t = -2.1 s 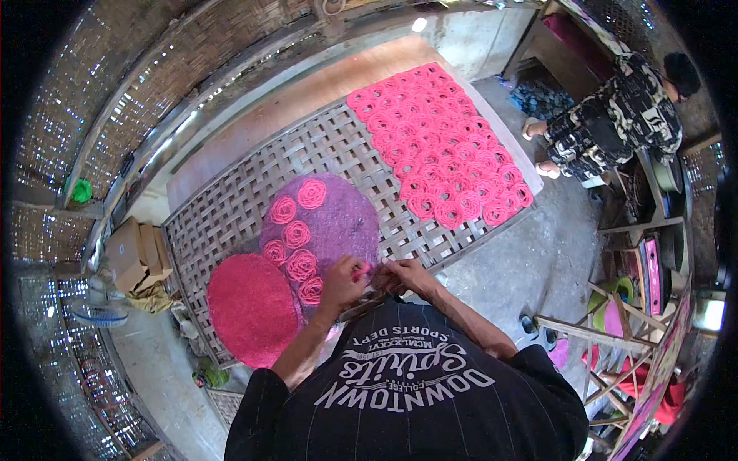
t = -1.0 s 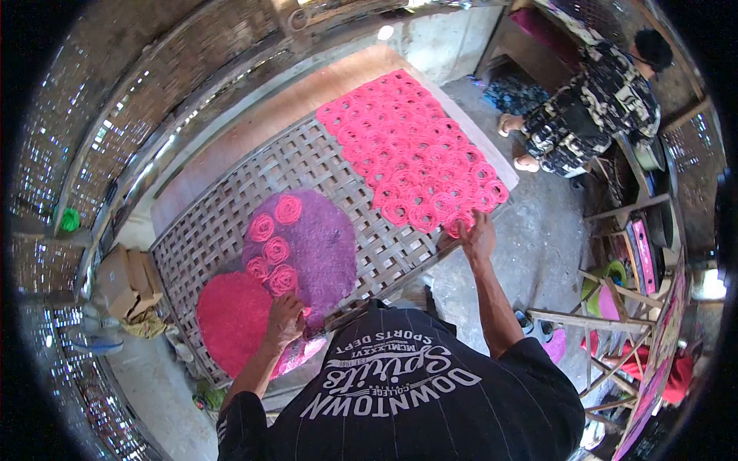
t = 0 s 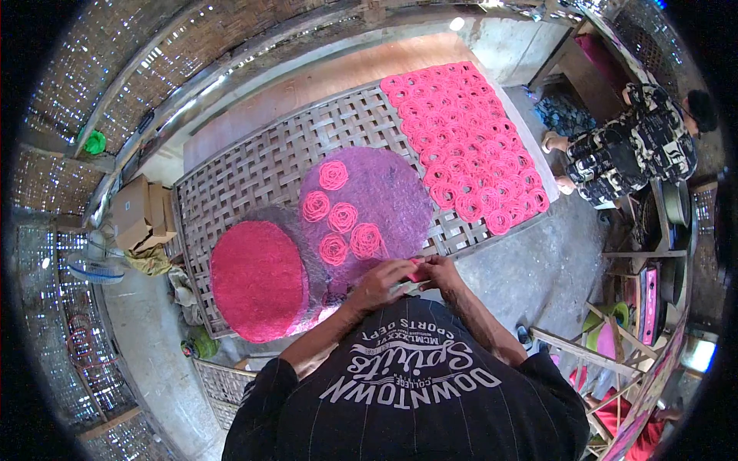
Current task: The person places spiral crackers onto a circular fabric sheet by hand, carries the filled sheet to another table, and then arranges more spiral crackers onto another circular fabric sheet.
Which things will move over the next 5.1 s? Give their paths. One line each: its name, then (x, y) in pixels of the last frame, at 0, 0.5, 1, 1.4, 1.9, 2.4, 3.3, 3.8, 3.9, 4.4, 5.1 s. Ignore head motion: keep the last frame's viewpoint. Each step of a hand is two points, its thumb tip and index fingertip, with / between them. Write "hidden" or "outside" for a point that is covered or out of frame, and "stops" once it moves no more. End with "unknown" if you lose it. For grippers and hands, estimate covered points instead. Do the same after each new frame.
pink spiral cracker: (417, 271) (477, 256) (483, 227) (483, 224) (489, 224) stops
pink spiral cracker: (366, 240) (385, 244) (377, 249) (362, 259) (430, 230) (454, 212) (460, 211) stops
pink spiral cracker: (343, 217) (343, 217) (343, 217) (343, 217) (343, 217) (351, 214) (345, 247) (454, 231) (463, 233) (469, 228) (470, 232)
left hand: (403, 281)/(411, 266) (371, 251)/(383, 235) (362, 243)/(369, 237) (347, 267)/(353, 260) (424, 266)/(434, 252) (340, 215)/(343, 200) (347, 250)/(345, 242) (418, 252)/(423, 237) (415, 250)/(419, 235) (326, 252)/(319, 237) (332, 260)/(330, 254)
right hand: (418, 262)/(416, 264) (481, 252)/(480, 252) (489, 227)/(495, 222) (475, 232)/(484, 225) (436, 230)/(427, 242) (455, 215)/(459, 210) (397, 245)/(396, 230) (453, 233)/(454, 232) (463, 235)/(467, 230) (463, 231)/(472, 221) (391, 251)/(390, 233)

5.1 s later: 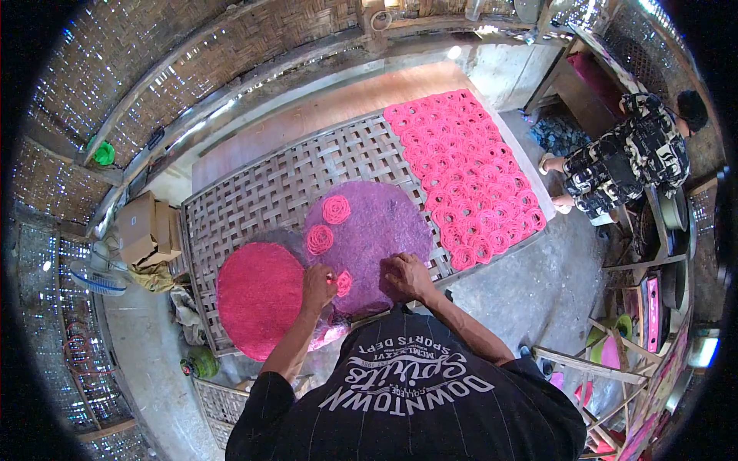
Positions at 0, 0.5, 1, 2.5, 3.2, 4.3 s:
pink spiral cracker: (341, 282) (321, 304) (410, 174) (375, 114) stops
pink spiral cracker: (336, 209) (336, 209) (336, 209) (364, 168) (380, 125) (380, 125)
pink spiral cracker: (319, 240) (319, 240) (319, 240) hidden (322, 220) (382, 135)
left hand: (332, 285)/(331, 279) (320, 302)/(319, 295) (371, 224)/(362, 205) (326, 209)/(323, 197) (320, 224)/(319, 216) (324, 223)/(308, 204)
right hand: (389, 276)/(388, 260) (384, 271)/(387, 266) (411, 176)/(413, 177) (368, 165)/(371, 165) (371, 160)/(372, 151) (387, 135)/(387, 133)

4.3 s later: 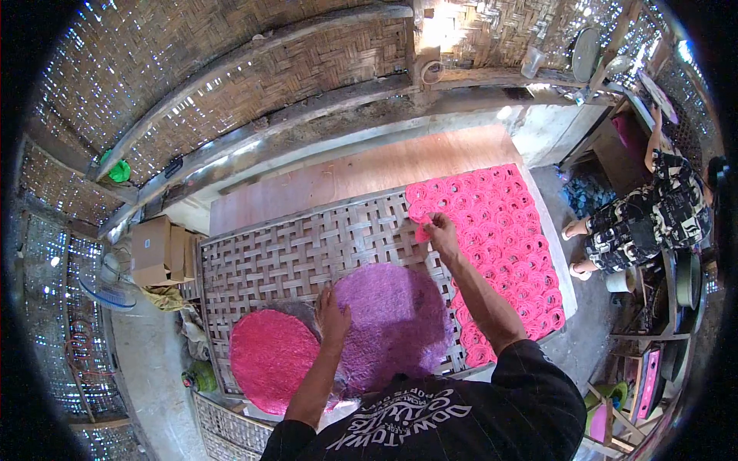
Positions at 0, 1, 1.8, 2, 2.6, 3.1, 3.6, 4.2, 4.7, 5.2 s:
purple round mesh sheet: (387, 325) (293, 347) (289, 361) (294, 362) (464, 395) (540, 443) outside outside outside hidden
stack of red round mesh sheets: (274, 360) (274, 360) (241, 377) (240, 372) (447, 368) (577, 420) (583, 459) outside hidden hidden
left hand: (349, 308)/(334, 287) (252, 373)/(249, 377) (282, 404)/(280, 404) (282, 406)/(275, 402) (426, 432)/(420, 419) (531, 459)/(535, 452) outside outside unknown
right hand: (426, 223)/(426, 218) (353, 338)/(364, 316) (312, 358)/(323, 341) (322, 357)/(329, 344) (484, 432)/(492, 420) outside outside outside outside unknown

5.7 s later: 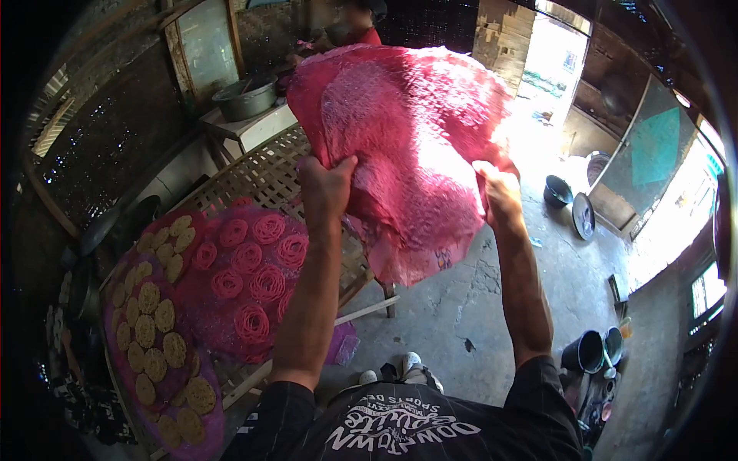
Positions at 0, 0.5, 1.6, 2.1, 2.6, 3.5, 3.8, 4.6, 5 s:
purple round mesh sheet: (404, 156) (386, 168) (389, 170) (359, 163) stops
stack of red round mesh sheets: (317, 92) (302, 160) stops
pink spiral cracker: hidden hidden hidden hidden (267, 223) (267, 223) (266, 224) (252, 216) (265, 238)
left hand: (357, 158)/(339, 153) (349, 170)/(321, 151) (349, 177)/(331, 166) (331, 184)/(323, 173) (291, 272)/(271, 270) (227, 334)/(219, 347) (228, 327)/(210, 340) (201, 313)/(203, 322) (201, 329)/(203, 337)
right hand: (475, 168)/(471, 165) (413, 153)/(422, 134) (409, 167)/(415, 152) (418, 167)/(421, 158) (394, 149)/(394, 135) (247, 212)/(254, 203) (241, 210)/(247, 206) (228, 197)/(222, 194) (245, 210)/(245, 205)

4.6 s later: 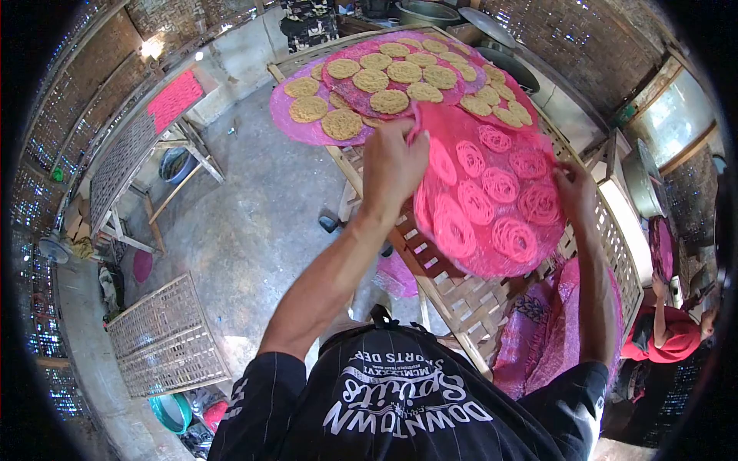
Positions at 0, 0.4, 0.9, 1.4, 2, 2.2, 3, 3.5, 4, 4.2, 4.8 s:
red round mesh sheet with pink spiral crackers: (484, 194) (474, 185) (460, 195) (460, 196) (458, 196) (462, 194) (251, 127) (177, 158) (140, 160) (133, 163) (130, 169)
pink spiral cracker: (528, 163) (512, 174) (512, 175) (510, 175) (512, 174) (518, 158) (298, 60) (182, 110) (138, 124) (129, 131) (130, 146)
pink spiral cracker: (495, 138) (486, 138) (486, 137) (484, 137) (482, 137) (483, 128) (269, 63) (174, 121) (132, 135) (126, 141) (127, 149)
pink spiral cracker: (539, 204) (514, 220) (514, 220) (515, 219) (514, 219) (522, 210) (312, 96) (192, 125) (147, 130) (138, 136) (134, 155)
left hand: (424, 133)/(415, 135) (405, 132)/(398, 135) (403, 182)/(391, 167) (398, 179)/(396, 161) (385, 168)/(381, 171) (386, 143)/(383, 147) (157, 121)/(163, 120) (122, 175)/(124, 174) (105, 179)/(106, 178) (101, 180)/(102, 179) (102, 184)/(103, 187)
right hand: (557, 173)/(559, 164) (544, 194)/(549, 194) (528, 215)/(539, 221) (532, 195)/(531, 208) (531, 187)/(534, 191) (544, 172)/(544, 175) (313, 48)/(315, 49) (188, 101)/(190, 101) (141, 115)/(143, 115) (132, 122)/(134, 122) (140, 138)/(140, 136)

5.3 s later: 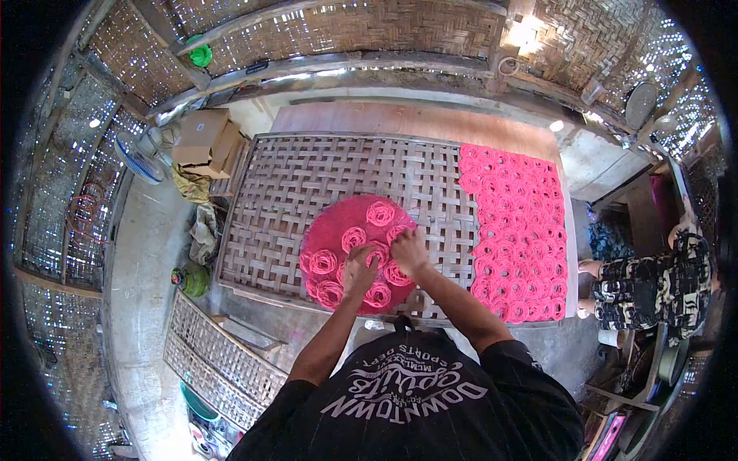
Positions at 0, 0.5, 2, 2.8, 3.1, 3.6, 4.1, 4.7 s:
pink spiral cracker: (398, 235) (421, 223) (469, 193) (469, 193) (469, 193) (469, 193) hidden hidden
pink spiral cracker: (381, 213) (381, 213) (383, 203) (451, 232) (468, 214) (468, 212) (468, 212) hidden
pink spiral cracker: (398, 272) (398, 272) (398, 272) (398, 272) (398, 272) (398, 272) (396, 266) (423, 240)
left hand: (375, 259)/(373, 247) (411, 225)/(413, 209) (378, 207)/(374, 200) (444, 227)/(440, 225) (463, 208)/(458, 208) (376, 246)/(370, 238) (376, 252)/(367, 243) (395, 258)/(388, 243)
right hand: (397, 253)/(398, 246) (427, 216)/(425, 216) (427, 229)/(430, 222) (460, 225)/(460, 226) (476, 209)/(478, 206) (445, 242)/(443, 234) (406, 259)/(405, 251) (427, 232)/(420, 234)

